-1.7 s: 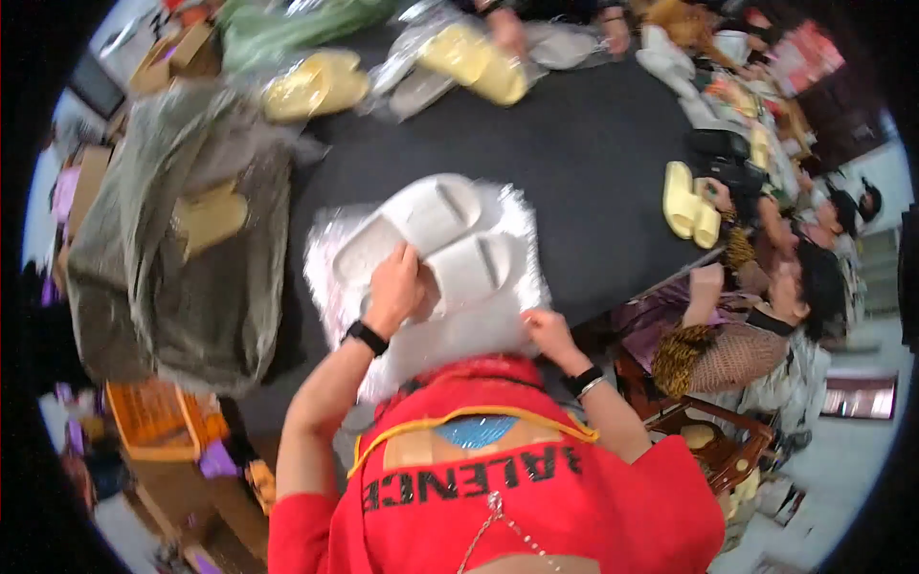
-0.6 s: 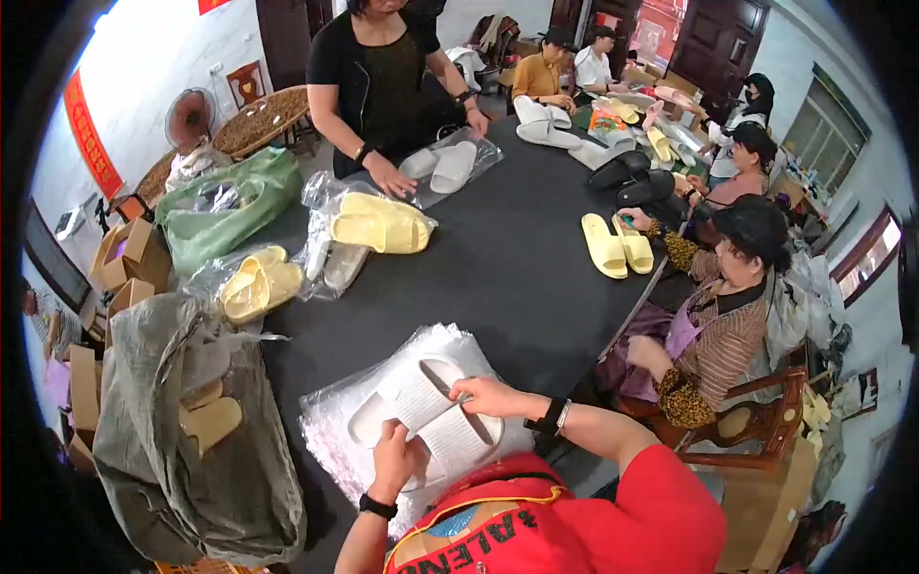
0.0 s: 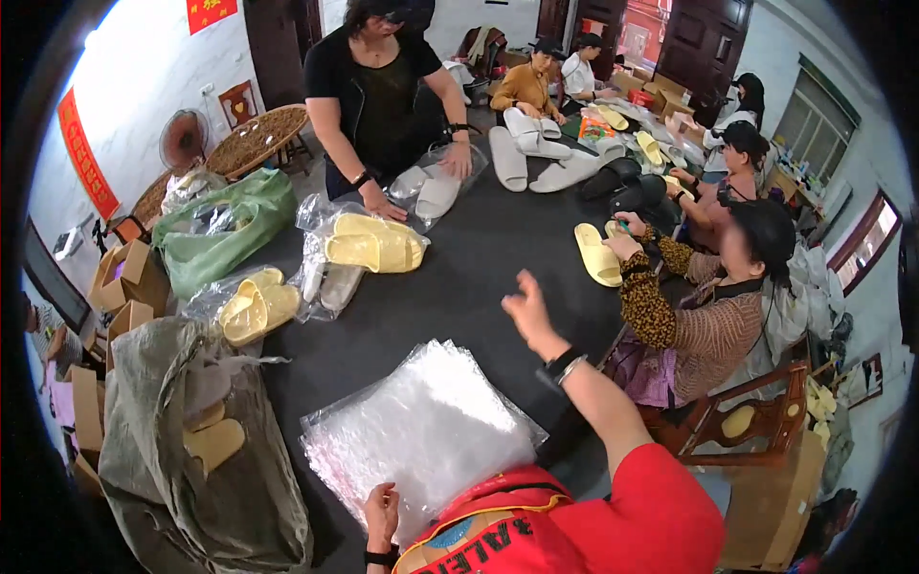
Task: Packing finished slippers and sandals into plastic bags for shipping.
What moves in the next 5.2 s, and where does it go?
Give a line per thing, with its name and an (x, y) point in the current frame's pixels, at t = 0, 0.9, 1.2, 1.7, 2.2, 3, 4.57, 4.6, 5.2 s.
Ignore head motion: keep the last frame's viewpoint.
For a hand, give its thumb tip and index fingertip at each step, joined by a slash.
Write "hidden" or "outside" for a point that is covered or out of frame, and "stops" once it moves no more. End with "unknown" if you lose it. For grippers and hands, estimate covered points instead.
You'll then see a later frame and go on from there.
pair of yellow slippers: (213, 445) (213, 445) (218, 442) (248, 473) (383, 444) (406, 442) (383, 483) (377, 490) (324, 460)
clear plastic bag: (213, 445) (213, 445) (217, 442) (257, 480) (366, 458) (396, 465) (409, 469) (413, 468) (424, 459)
left hand: (394, 493)/(391, 485) (243, 452)/(246, 454) (231, 443)/(239, 446) (269, 503)/(269, 482) (410, 510)/(400, 493) (342, 513)/(340, 514) (385, 507)/(377, 499) (381, 515)/(373, 507) (313, 496)/(291, 475)
right hand: (506, 301)/(519, 274) (482, 444)/(477, 440) (489, 448)/(483, 442) (487, 441)/(480, 433) (491, 392)/(479, 405) (501, 407)/(500, 409) (505, 414)/(503, 421) (507, 413)/(505, 420) (503, 418)/(505, 404)

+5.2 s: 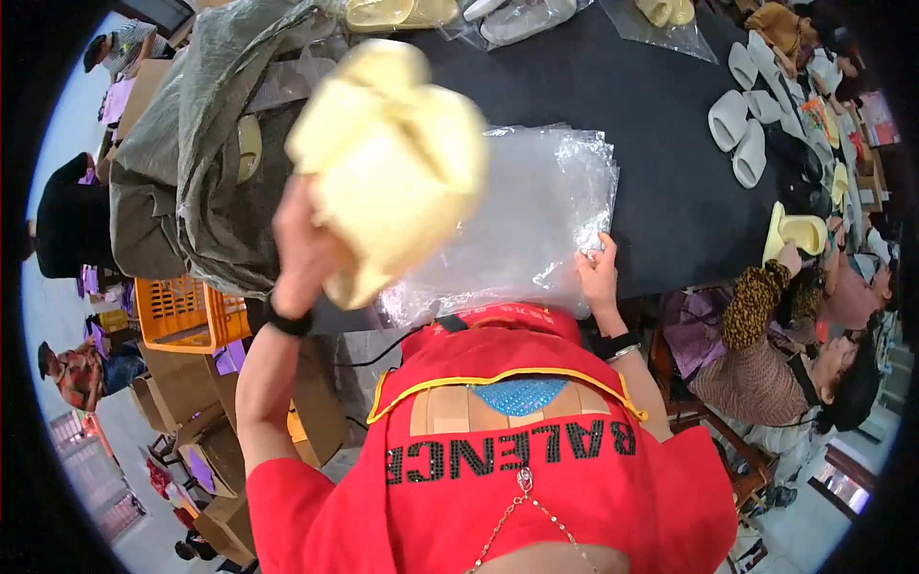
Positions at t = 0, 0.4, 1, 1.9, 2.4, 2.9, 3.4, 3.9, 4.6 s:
pair of yellow slippers: (385, 169) (515, 202) (479, 199) (489, 219) (382, 217) (491, 216) (580, 204) (656, 188) (793, 163)
clear plastic bag: (485, 237) (478, 232) (475, 233) (476, 229) (487, 225) (499, 217) hidden hidden hidden
left hand: (342, 208)/(332, 172) (507, 209)/(508, 196) (464, 210)/(466, 196) (484, 227)/(485, 217) (365, 242)/(367, 232) (473, 227)/(483, 215) (532, 205)/(546, 184) (478, 275)/(487, 253) (472, 280)/(477, 263)
right hand: (581, 254)/(592, 243) (562, 268)/(563, 264) (562, 267)/(561, 261) (572, 276)/(570, 264) (585, 280)/(580, 269) (588, 263)/(591, 246) (617, 249)/(621, 222) (685, 227)/(693, 207) (687, 148)/(681, 135)

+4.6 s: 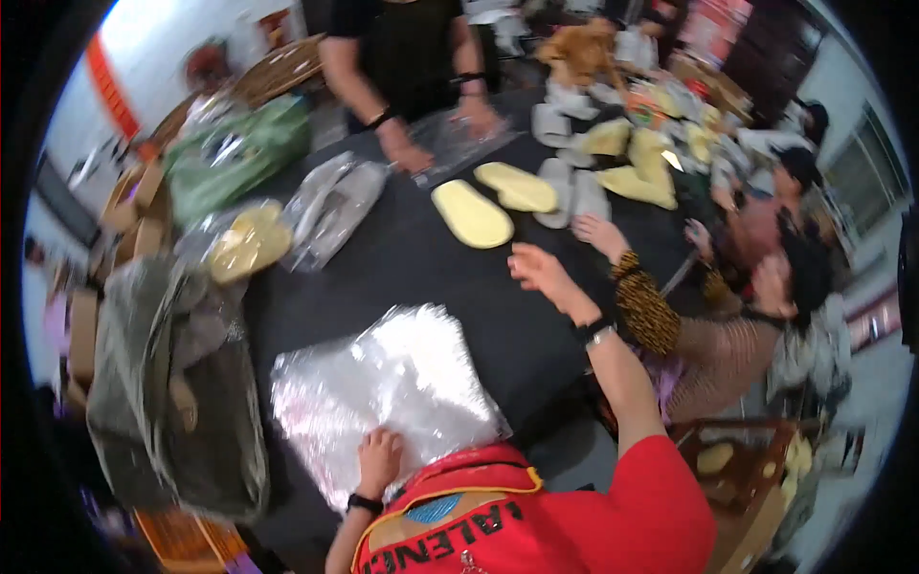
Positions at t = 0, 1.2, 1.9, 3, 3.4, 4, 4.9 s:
pair of yellow slippers: (182, 402) (203, 381) (200, 416) (321, 425) (350, 417) (349, 417) (319, 411)
clear plastic bag: hidden (219, 386) (275, 404) (364, 400) (376, 404) (373, 406) (365, 396)
left hand: (400, 451)/(398, 436) (212, 412)/(213, 409) (327, 421)/(329, 405) (313, 413)/(308, 398) (316, 436)/(307, 431) (345, 435)/(341, 411) (342, 414)/(344, 400)
right hand: (518, 264)/(514, 251) (471, 442)/(453, 410) (467, 435)/(443, 404) (437, 382)/(434, 375) (448, 391)/(446, 378) (462, 412)/(460, 389) (475, 409)/(473, 395)

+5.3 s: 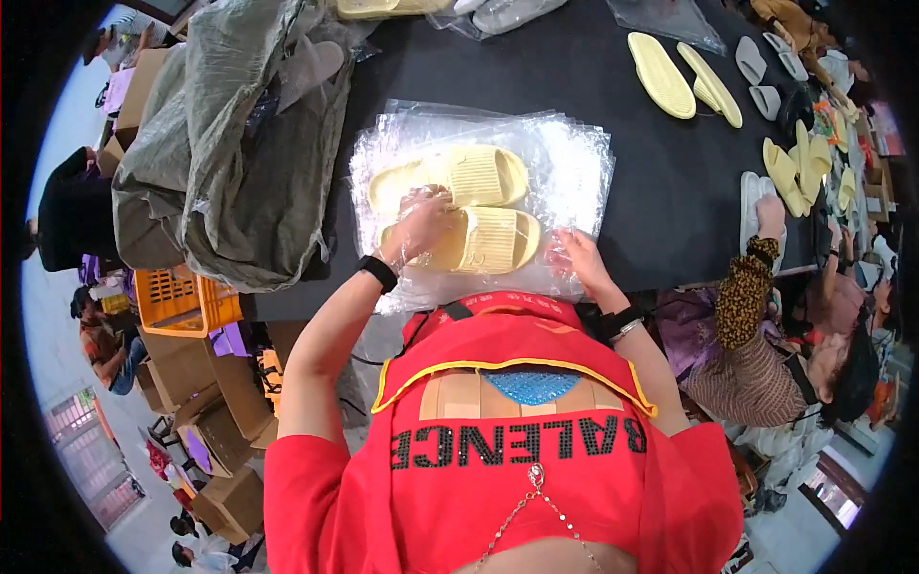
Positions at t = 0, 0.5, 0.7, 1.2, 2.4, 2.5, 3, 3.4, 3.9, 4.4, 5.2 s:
pair of yellow slippers: (457, 210) (389, 221) (317, 217) (522, 184) (429, 186) (434, 184) (525, 194) (527, 216) (765, 107) (786, 85) (786, 85)
clear plastic bag: (467, 215) (478, 213) (475, 215) (477, 217) (476, 214) (478, 212) (487, 198) hidden hidden hidden hidden
left hand: (450, 223)/(456, 204) (365, 234)/(365, 230) (295, 233)/(295, 223) (506, 191)/(507, 179) (418, 206)/(424, 191) (421, 204)/(429, 188) (467, 222)/(480, 207) (476, 224)/(503, 207) (455, 206)/(463, 189) (382, 221)/(370, 199) (397, 146)/(391, 124)
right hand: (561, 235)/(554, 234) (576, 230)/(565, 234) (582, 232)/(573, 232) (572, 282)/(588, 264) (574, 255)/(584, 234) (574, 252)/(585, 230) (557, 233)/(562, 187) (554, 225)/(552, 203) (754, 157)/(775, 153) (592, 209)/(595, 198) (585, 242)/(589, 225)

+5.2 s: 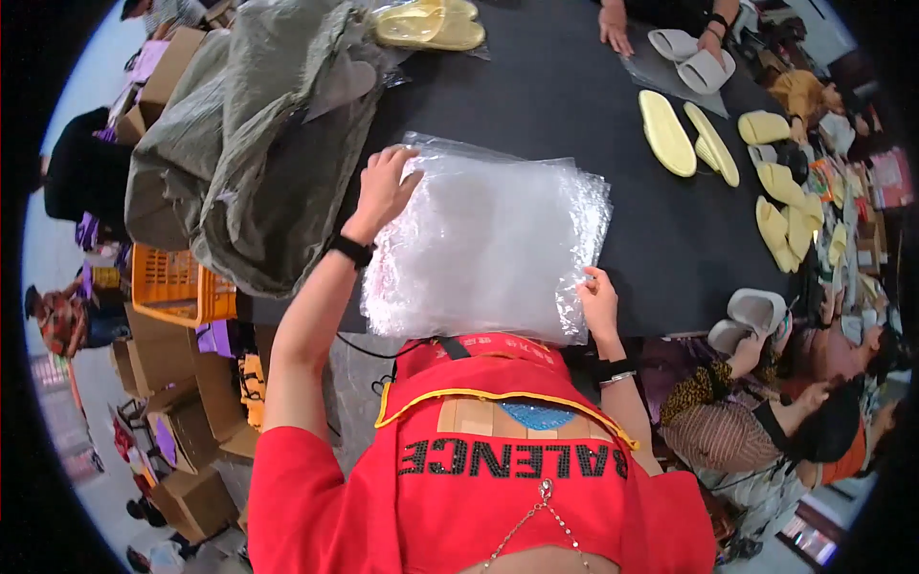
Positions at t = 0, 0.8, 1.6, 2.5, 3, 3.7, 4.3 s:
stack of clear plastic bags: (485, 244) (469, 252) (475, 267) (485, 253) stops
left hand: (418, 176)/(416, 154) (457, 185)/(448, 169) (534, 206)/(538, 181) (431, 294)/(444, 250) (418, 308)/(431, 280) (351, 231)/(342, 203) (228, 197)/(210, 181)
right hand: (581, 287)/(586, 271) (547, 254)/(578, 232) (555, 261)/(591, 247) (487, 330)/(495, 286) (490, 342)/(495, 280) (507, 342)/(515, 288) (511, 317)/(523, 284)

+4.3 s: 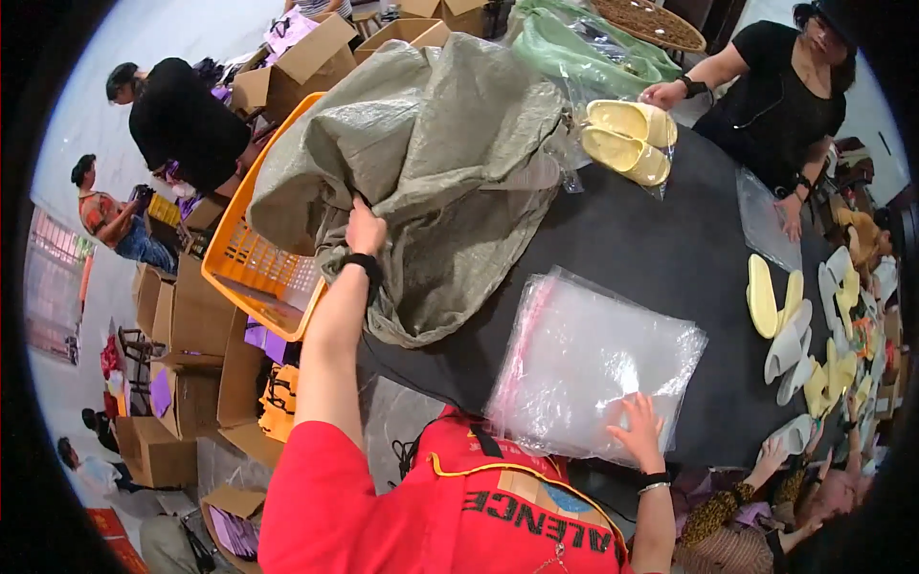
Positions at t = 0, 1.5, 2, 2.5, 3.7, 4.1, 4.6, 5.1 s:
gray-green woven sack: (409, 179) (419, 154) (428, 193) stops
left hand: (373, 220)/(357, 193) (261, 94)/(295, 85) (305, 190)/(290, 161) (572, 345)/(607, 326) (532, 304)/(506, 284) (546, 334)/(520, 304) (620, 323)/(630, 299) (622, 307)/(628, 298)
right hand: (608, 432)/(625, 405) (467, 324)/(485, 267) (521, 382)/(510, 365) (518, 412)/(506, 399) (664, 382)/(680, 363) (655, 389)/(672, 374) (658, 393)/(673, 379) (675, 390)/(697, 373)

